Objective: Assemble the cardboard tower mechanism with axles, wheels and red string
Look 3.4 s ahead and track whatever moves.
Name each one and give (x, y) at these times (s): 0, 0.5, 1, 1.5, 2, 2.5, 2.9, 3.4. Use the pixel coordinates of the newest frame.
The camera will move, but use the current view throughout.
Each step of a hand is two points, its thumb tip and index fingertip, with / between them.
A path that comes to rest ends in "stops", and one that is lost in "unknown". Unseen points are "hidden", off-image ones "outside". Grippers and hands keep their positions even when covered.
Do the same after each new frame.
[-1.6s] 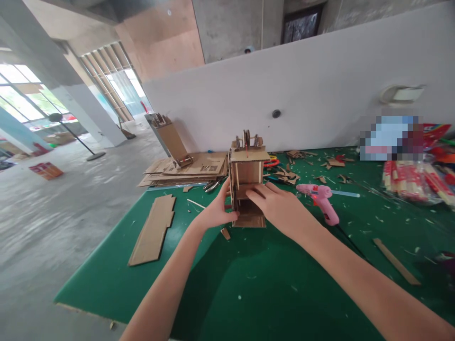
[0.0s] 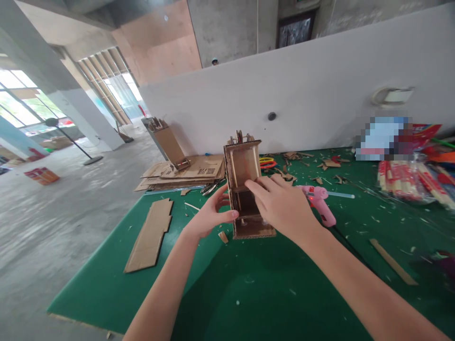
cardboard tower with wheels on top: (247, 189) (252, 192) (254, 195) (254, 196) (256, 196) (243, 191) (238, 195) (237, 200)
pink hot glue gun: (318, 199) (318, 199) (318, 199) (318, 199) (318, 199) (318, 199) (318, 199) (351, 181)
left hand: (238, 213)/(233, 184) (244, 221)/(235, 186) (252, 226)/(238, 187) (255, 226)/(241, 189) (255, 227)/(239, 188) (235, 213)/(227, 188) (222, 211)/(218, 189) (223, 202)/(219, 189)
right hand: (260, 194)/(249, 184) (244, 171)/(257, 154) (240, 161)/(260, 153) (239, 161)/(254, 162) (240, 160)/(255, 160) (281, 192)/(291, 195) (319, 207)/(341, 223) (328, 189)/(336, 214)

